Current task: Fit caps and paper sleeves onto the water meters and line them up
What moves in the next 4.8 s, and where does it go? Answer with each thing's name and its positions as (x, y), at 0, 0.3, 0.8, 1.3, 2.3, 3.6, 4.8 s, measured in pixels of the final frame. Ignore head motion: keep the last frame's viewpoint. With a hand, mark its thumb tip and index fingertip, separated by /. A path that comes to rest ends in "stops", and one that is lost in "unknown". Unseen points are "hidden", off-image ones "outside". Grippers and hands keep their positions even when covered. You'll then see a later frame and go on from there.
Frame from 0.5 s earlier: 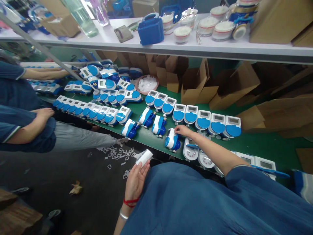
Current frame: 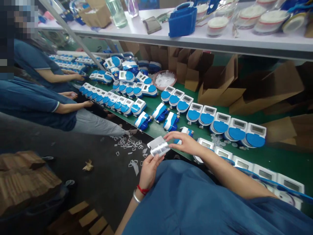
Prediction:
white label backing sheet: (158, 146) (156, 148) (153, 148) (153, 148) (143, 144) (143, 143) (114, 122)
left hand: (158, 155)/(160, 150) (157, 157)/(159, 152) (156, 157)/(156, 152) (155, 154)/(156, 150) (144, 150)/(145, 147) (144, 148)/(145, 146) (112, 132)/(117, 131)
right hand: (171, 145)/(167, 142) (166, 150)/(164, 146) (163, 149)/(162, 148) (163, 147)/(159, 147) (173, 114)/(173, 116) (173, 114)/(173, 115) (111, 129)/(113, 129)

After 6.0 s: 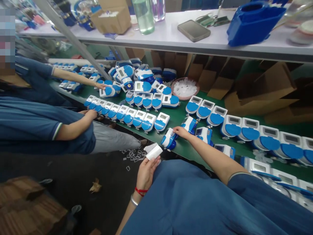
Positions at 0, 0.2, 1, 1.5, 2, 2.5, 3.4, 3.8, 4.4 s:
white label backing sheet: (154, 151) (155, 150) (156, 151) (164, 148) (177, 143) (177, 141) stops
left hand: (155, 158)/(154, 153) (156, 158)/(156, 153) (159, 158)/(157, 153) (162, 153)/(164, 149) (179, 152)/(179, 147) (178, 148)/(177, 144) (178, 146)/(176, 142) stops
right hand: (173, 132)/(174, 134) (173, 132)/(174, 134) (174, 131)/(173, 133) (178, 134)/(175, 128) (187, 144)/(184, 140) (187, 140)/(185, 138) (191, 134)/(188, 135) (198, 117)/(196, 119) (195, 117)/(196, 119)

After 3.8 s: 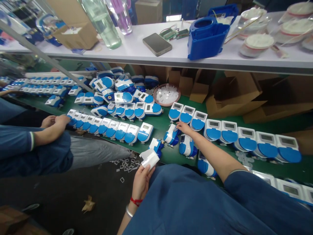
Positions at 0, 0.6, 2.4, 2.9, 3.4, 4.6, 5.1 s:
water meter with open lid: (239, 177) (239, 177) (239, 177) (239, 177) (239, 177) (246, 181) (263, 185)
water meter with open lid: (263, 186) (263, 186) (263, 186) (263, 186) (263, 186) (263, 186) (275, 190)
water meter with open lid: (288, 196) (288, 196) (288, 196) (288, 196) (288, 196) (288, 196) (302, 199)
right hand: (177, 127)/(176, 128) (175, 127)/(176, 128) outside/(204, 224) outside outside outside (312, 209)/outside

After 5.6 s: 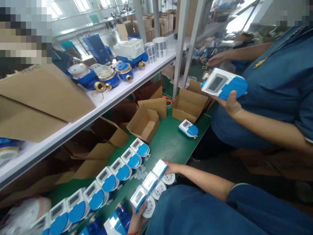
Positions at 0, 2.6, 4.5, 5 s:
blue and white water meter: hidden (134, 214) (135, 215) (141, 204)
blue and white water meter: (117, 222) outside hidden outside
blue and white water meter: (91, 230) (91, 230) (91, 230) outside
water meter with open lid: (143, 201) (160, 169) stops
water meter with open lid: (154, 185) (169, 160) stops
water meter with open lid: (164, 172) (178, 149) stops
left hand: (150, 197)/(144, 192) outside unknown
right hand: (165, 177)/(160, 162) outside/(122, 230) outside/(125, 225) (129, 227)/(134, 211)

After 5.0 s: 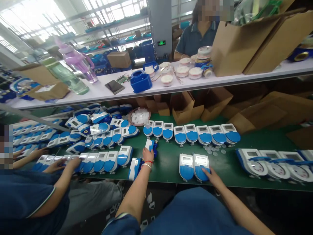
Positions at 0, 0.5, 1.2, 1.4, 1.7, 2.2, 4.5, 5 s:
blue and white water meter: (151, 148) (159, 148) (173, 164) (173, 164) (173, 164) (173, 164) (178, 164) (178, 164)
blue and white water meter: (135, 168) (135, 168) (135, 168) (139, 166) (147, 166) (162, 161) stops
bunch of small translucent caps: (214, 149) (214, 149) (214, 149) (214, 149) (214, 149) (214, 149) (222, 148) (225, 153)
left hand: (153, 149)/(148, 145) (163, 151)/(157, 146) (153, 162)/(147, 158) (136, 165)/(132, 164) (148, 169)/(140, 166) (160, 163)/(156, 159) unknown
right hand: (204, 169)/(205, 165) (204, 169)/(205, 165) (204, 169)/(205, 165) (204, 169)/(205, 165) (204, 169)/(205, 165) (205, 169)/(206, 165) (214, 153)/(212, 146) (217, 160)/(214, 152)

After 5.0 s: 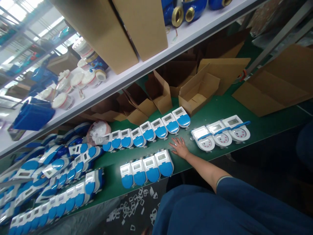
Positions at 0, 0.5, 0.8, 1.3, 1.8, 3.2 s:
bunch of small translucent caps: (176, 144) (176, 142) (176, 143) (172, 146) (159, 182) (141, 196)
right hand: (173, 151)/(170, 144) (173, 147)/(171, 144) (174, 147)/(172, 144) (170, 149)/(169, 145) (168, 165)/(163, 159) (142, 205)/(135, 202)

